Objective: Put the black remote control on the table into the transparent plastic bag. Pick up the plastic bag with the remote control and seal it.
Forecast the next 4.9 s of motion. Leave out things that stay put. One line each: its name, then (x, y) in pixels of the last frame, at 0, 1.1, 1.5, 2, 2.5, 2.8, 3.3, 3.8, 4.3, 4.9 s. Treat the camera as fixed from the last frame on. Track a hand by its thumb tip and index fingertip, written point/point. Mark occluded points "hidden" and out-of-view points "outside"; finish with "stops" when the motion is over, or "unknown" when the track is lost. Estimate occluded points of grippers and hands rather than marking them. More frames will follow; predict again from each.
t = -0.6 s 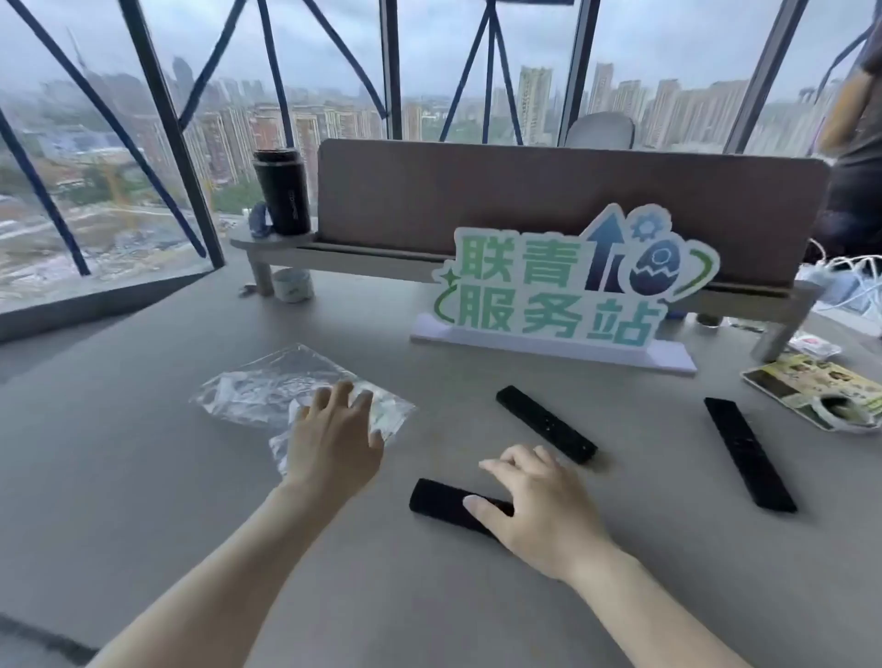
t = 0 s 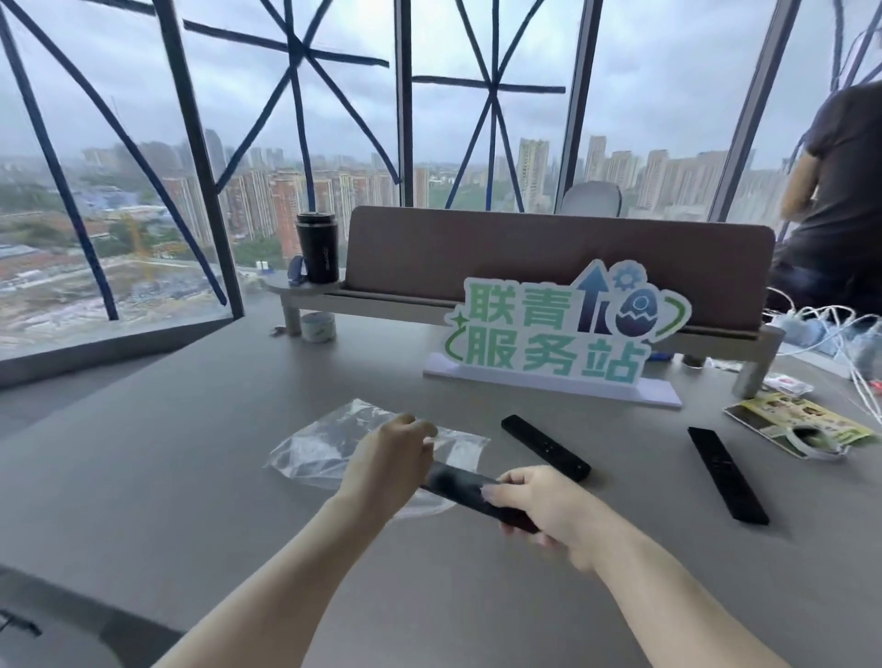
transparent plastic zip bag: (365, 455) (412, 446) (443, 461) (491, 463) (503, 471) (495, 472) (480, 478) (543, 429) (596, 477) (590, 462)
black remote control: (546, 448) (582, 482) hidden hidden hidden hidden hidden hidden hidden hidden
black remote control: (728, 474) (728, 474) (728, 474) (722, 467) (656, 499) hidden hidden hidden hidden hidden
left hand: (424, 441)/(434, 434) (492, 417)/(501, 419) (511, 414)/(517, 411) (570, 407)/(575, 405) (561, 404)/(565, 411) (549, 417)/(554, 422) (475, 525)/(482, 475) (461, 320)/(462, 316) (504, 345)/(499, 349) (572, 328)/(568, 323)
right hand: (485, 492)/(490, 508) (603, 477)/(622, 496) (585, 483)/(564, 484) (722, 489)/(739, 505) (695, 503)/(722, 529) (594, 479)/(577, 481) (594, 472)/(570, 461) (640, 324)/(612, 308) (711, 335)/(682, 327) (580, 331)/(589, 336)

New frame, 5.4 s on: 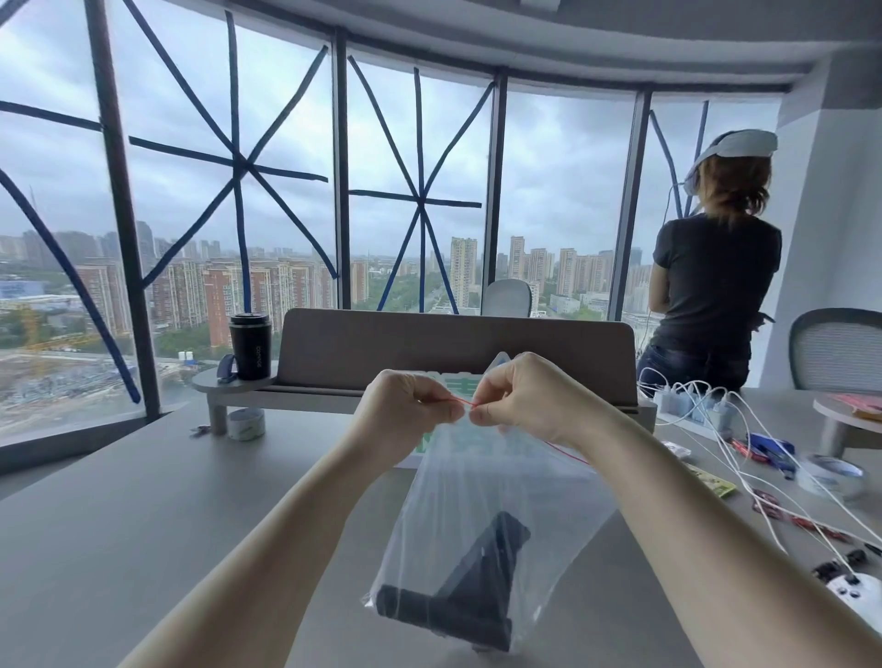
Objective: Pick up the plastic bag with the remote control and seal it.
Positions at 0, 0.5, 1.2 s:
transparent plastic zip bag: (482, 521) (439, 506) (385, 490)
left hand: (464, 407)/(461, 410) (408, 381)/(413, 389) (315, 372)/(310, 378)
right hand: (469, 417)/(475, 422) (490, 404)/(497, 420) (460, 382)/(482, 399)

